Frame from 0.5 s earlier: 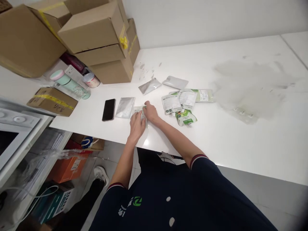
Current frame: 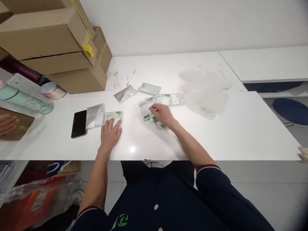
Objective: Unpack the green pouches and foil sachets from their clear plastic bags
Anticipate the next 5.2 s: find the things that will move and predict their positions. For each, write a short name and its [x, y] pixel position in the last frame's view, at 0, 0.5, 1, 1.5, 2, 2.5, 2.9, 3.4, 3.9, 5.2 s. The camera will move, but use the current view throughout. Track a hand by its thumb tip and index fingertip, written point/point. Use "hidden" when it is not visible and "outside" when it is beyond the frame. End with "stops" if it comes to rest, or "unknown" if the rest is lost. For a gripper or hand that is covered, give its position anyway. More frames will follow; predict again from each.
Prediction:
silver foil sachet: [126, 94] [126, 94] [126, 94] [126, 94] [126, 94] [126, 94] [126, 94] [126, 94] [122, 95] [137, 149]
clear plastic bag: hidden hidden hidden [199, 88] [199, 86] [204, 60] [119, 121] [142, 134] [140, 130] [140, 130]
left hand: [122, 128]/[120, 120] [122, 129]/[121, 121] [120, 129]/[120, 122] [120, 129]/[119, 122] [120, 129]/[120, 122] [125, 128]/[124, 124] [113, 125]/[132, 121] [129, 141]/[128, 135] [129, 141]/[131, 137] [129, 166]/[131, 153]
right hand: [151, 108]/[151, 111] [193, 91]/[197, 88] [195, 80]/[204, 73] [194, 87]/[199, 86] [203, 80]/[202, 78] [246, 34]/[237, 36] [154, 138]/[144, 144] [150, 138]/[145, 134] [129, 96]/[125, 95] [148, 153]/[138, 147]

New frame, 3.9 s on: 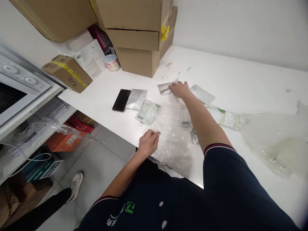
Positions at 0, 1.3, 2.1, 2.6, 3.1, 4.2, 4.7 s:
silver foil sachet: [168, 87] [164, 150] [167, 160] [166, 141] [166, 142] [165, 137] [168, 148]
clear plastic bag: [172, 132] [177, 137] [178, 143] [170, 132] [169, 134] [167, 137] [172, 146]
left hand: [158, 137]/[160, 133] [149, 159]/[156, 150] [157, 165]/[158, 162] [155, 129]/[154, 127] [153, 131]/[155, 128] [153, 138]/[152, 131] [170, 129]/[162, 129]
right hand: [174, 91]/[169, 88] [173, 159]/[165, 147] [179, 170]/[171, 160] [171, 134]/[174, 130] [185, 145]/[173, 138] [167, 139]/[166, 130] [173, 154]/[170, 156]

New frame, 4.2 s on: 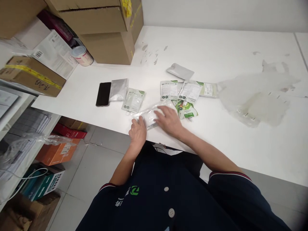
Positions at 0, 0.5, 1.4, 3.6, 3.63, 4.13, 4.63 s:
silver foil sachet: [152, 118] [155, 127] [161, 125] [137, 76] stops
clear plastic bag: [152, 117] [157, 123] [161, 121] [137, 76] stops
clear plastic bag with black print: [267, 106] [267, 106] [267, 106] [267, 106] [267, 106] outside [226, 121]
left hand: [142, 124]/[140, 118] [156, 111]/[149, 113] [160, 111]/[160, 104] [137, 74]/[136, 69] [138, 77]/[138, 72] [173, 107]/[177, 102] [197, 110]/[198, 108]
right hand: [154, 121]/[152, 113] [163, 132]/[161, 135] [167, 112]/[165, 105] [262, 113]/[278, 103] [261, 114]/[279, 101] outside [245, 118]/[245, 127]

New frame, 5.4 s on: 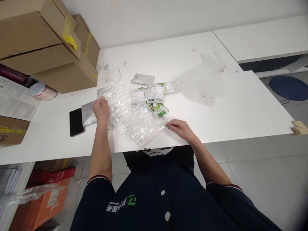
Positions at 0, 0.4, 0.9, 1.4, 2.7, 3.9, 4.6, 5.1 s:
green spouted pouch: [158, 109] [157, 111] [173, 110] [140, 133] [138, 136] [132, 136] [131, 129] [137, 134]
clear plastic bag with black print: [132, 116] [135, 126] [135, 124] [134, 125] [132, 129] [131, 132] [131, 128] [137, 133]
right hand: [168, 126]/[166, 126] [163, 118]/[161, 114] [189, 108]/[187, 109] [149, 123]/[155, 128] [144, 130]/[145, 127] [147, 134]/[146, 132] [132, 124]/[132, 117] [132, 122]/[139, 121]

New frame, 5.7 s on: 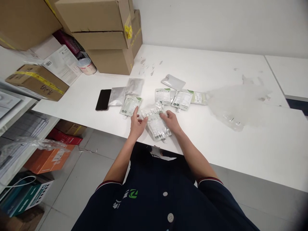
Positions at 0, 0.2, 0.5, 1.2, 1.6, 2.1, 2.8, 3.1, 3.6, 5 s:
green spouted pouch: [157, 124] [157, 124] [159, 125] [157, 126] [146, 120] [142, 113] [140, 116] stops
clear plastic bag with black print: [156, 122] [157, 121] [159, 123] [157, 126] [146, 120] [142, 113] [140, 116] stops
clear plastic bag: hidden hidden hidden hidden hidden [230, 100] [276, 107] [221, 112] [188, 117] [173, 120]
left hand: [147, 117]/[137, 108] [153, 116]/[151, 110] [156, 116]/[155, 108] [153, 117]/[151, 116] [149, 122]/[145, 111] [145, 121]/[146, 112] [159, 124]/[162, 118] [190, 126]/[190, 109] [169, 102]/[165, 108] [166, 142]/[165, 137]
right hand: [160, 113]/[166, 117] [162, 112]/[166, 115] [164, 114]/[162, 109] [161, 115]/[161, 116] [151, 110]/[151, 109] [207, 102]/[205, 102] outside/[299, 120] [289, 108]/[270, 124] [221, 107]/[211, 120] [186, 101]/[192, 106]

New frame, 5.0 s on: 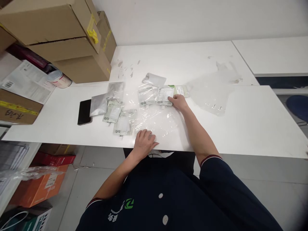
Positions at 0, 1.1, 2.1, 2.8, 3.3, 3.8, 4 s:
green spouted pouch: [166, 96] [175, 124] [167, 128] [166, 127] [165, 123] stops
left hand: [156, 142]/[154, 137] [157, 139]/[160, 140] [155, 142]/[160, 142] [156, 140]/[160, 140] [154, 111]/[153, 116] [154, 128]/[162, 121] [153, 126]/[162, 119]
right hand: [169, 97]/[175, 101] [184, 126]/[179, 124] [172, 145]/[171, 131] [177, 141]/[173, 129] [175, 121]/[177, 124] [175, 118]/[178, 110] [173, 125]/[170, 116]

